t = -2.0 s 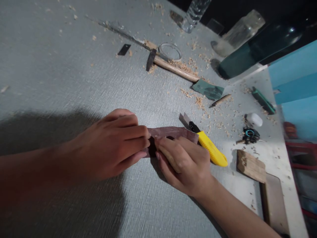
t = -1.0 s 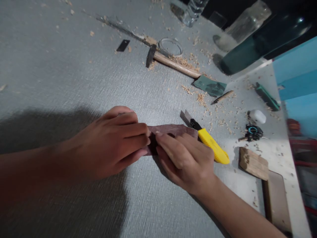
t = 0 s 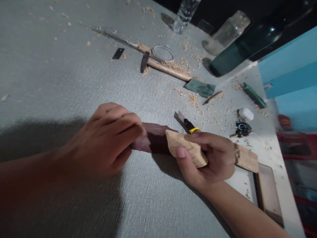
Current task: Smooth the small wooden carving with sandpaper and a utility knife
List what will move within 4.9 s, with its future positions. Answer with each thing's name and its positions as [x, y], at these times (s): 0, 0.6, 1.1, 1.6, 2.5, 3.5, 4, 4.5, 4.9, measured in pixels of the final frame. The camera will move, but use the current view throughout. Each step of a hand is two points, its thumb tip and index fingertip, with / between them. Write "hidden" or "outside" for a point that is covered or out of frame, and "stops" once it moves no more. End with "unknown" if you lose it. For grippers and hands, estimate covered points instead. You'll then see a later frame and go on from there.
small wooden carving: [187, 147] [191, 142] [187, 138] [181, 141] [174, 141] [185, 134] [191, 138] [189, 129] [159, 139]
reddish-brown sandpaper strip: [151, 138] [136, 126] [131, 126] [119, 127] [119, 130] [144, 126] [149, 128] [149, 130] [150, 125]
left hand: [130, 140]/[142, 141] [141, 153]/[157, 145] [141, 149]/[152, 140] [143, 153]/[153, 141] [145, 163]/[152, 146] [139, 147]/[143, 143] [144, 153]/[151, 147] [140, 149]/[149, 147] [141, 151]/[144, 149]
right hand: [176, 147]/[187, 137] [183, 138]/[194, 131] [177, 134]/[188, 129] [172, 138]/[180, 132] [162, 141]/[169, 133] [176, 129]/[178, 126] [175, 131]/[177, 122] [179, 123]/[182, 124] [153, 139]/[152, 132]

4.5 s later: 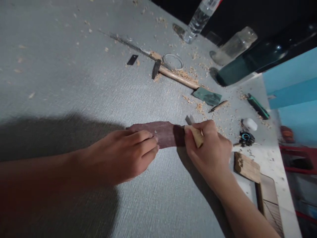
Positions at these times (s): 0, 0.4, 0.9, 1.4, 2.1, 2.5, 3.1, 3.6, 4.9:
small wooden carving: [196, 136] [168, 144] [185, 134] [174, 139] [177, 137] [178, 137] [180, 137] [180, 137] [177, 139]
reddish-brown sandpaper strip: [158, 134] [159, 129] [158, 132] [155, 130] [156, 129] [156, 128] [157, 128] stops
left hand: [149, 152]/[157, 150] [149, 154]/[152, 152] [152, 156]/[158, 149] [150, 155]/[159, 148] [149, 154]/[169, 142] [147, 153]/[171, 140] stops
right hand: [186, 129]/[189, 130] [161, 143]/[162, 137] [178, 131]/[180, 129] [161, 137]/[164, 133] [168, 135]/[167, 128] [170, 134]/[169, 128] [172, 134]/[170, 128] [173, 135]/[170, 128] [171, 136]/[166, 130]

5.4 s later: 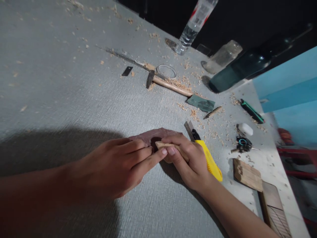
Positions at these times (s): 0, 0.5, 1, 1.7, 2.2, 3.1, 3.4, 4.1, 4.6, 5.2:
left hand: [142, 165]/[166, 151] [139, 161]/[165, 153] [140, 160]/[170, 149] [138, 162]/[171, 150] [137, 160]/[172, 150] [140, 161]/[176, 152] [140, 160]/[174, 154] [140, 160]/[175, 150] [141, 159]/[172, 150] [141, 161]/[170, 156]
right hand: [167, 149]/[158, 142] [165, 149]/[158, 144] [170, 144]/[164, 139] [168, 146]/[161, 142] [168, 148]/[162, 142] [172, 148]/[162, 141] [173, 147]/[162, 142] [173, 148]/[162, 141] [169, 148]/[160, 142] [173, 146]/[162, 141]

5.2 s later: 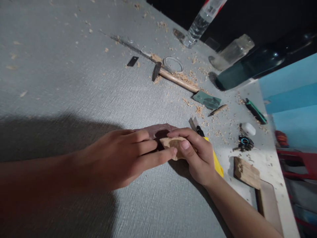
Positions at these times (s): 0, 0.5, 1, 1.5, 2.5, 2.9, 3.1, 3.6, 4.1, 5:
small wooden carving: [175, 146] [174, 146] [173, 146] [174, 146] [171, 148] [170, 147] [170, 147] [170, 147] [173, 144] [192, 139]
reddish-brown sandpaper strip: [158, 131] [158, 131] [158, 132] [158, 131] [158, 131] [158, 131] [158, 131] [158, 131] [157, 132] [162, 138]
left hand: [146, 155]/[175, 151] [146, 153]/[181, 145] [147, 153]/[182, 145] [147, 151]/[180, 146] [146, 151]/[180, 145] [147, 151]/[180, 144] [146, 151]/[179, 144] [143, 155]/[164, 152] [146, 156]/[155, 157] [145, 158]/[149, 163]
right hand: [180, 141]/[168, 135] [178, 142]/[167, 136] [176, 143]/[167, 136] [181, 142]/[167, 136] [176, 143]/[164, 137] [173, 144]/[162, 137] [172, 143]/[163, 138] [172, 144]/[164, 137] [164, 140]/[163, 133] [183, 134]/[183, 129]

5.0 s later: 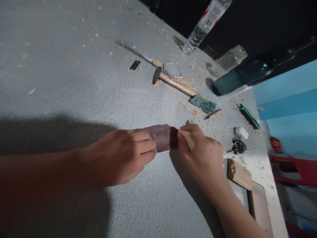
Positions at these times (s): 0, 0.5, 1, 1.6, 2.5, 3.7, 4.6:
small wooden carving: [187, 139] [166, 142] [181, 139] [170, 146] [174, 144] stops
reddish-brown sandpaper strip: [159, 138] [151, 133] [155, 133] [159, 133] [161, 133] [156, 132] [156, 132]
left hand: [143, 156]/[147, 161] [145, 155]/[153, 155] unknown
right hand: [179, 134]/[180, 130] [159, 137]/[158, 132] [173, 135]/[173, 129] [162, 144]/[159, 137] [167, 141]/[163, 134] [169, 138]/[167, 134] [169, 138]/[167, 133]

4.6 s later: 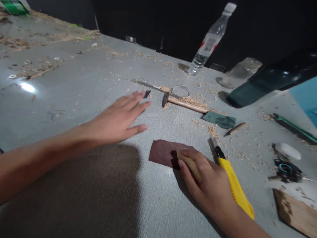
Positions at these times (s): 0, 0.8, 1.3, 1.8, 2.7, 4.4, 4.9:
small wooden carving: [190, 167] [190, 166] [190, 166] [190, 166] [190, 166] [208, 195] [208, 195]
left hand: [147, 127]/[150, 103] [143, 122]/[144, 104] [131, 82]/[134, 102] [96, 61]/[125, 90] [114, 75]/[130, 81] unknown
right hand: [182, 161]/[179, 155] [182, 161]/[180, 155] [182, 161]/[179, 156] [182, 161]/[179, 156] [182, 161]/[179, 155] [231, 31]/[201, 52] [233, 157]/[240, 121]

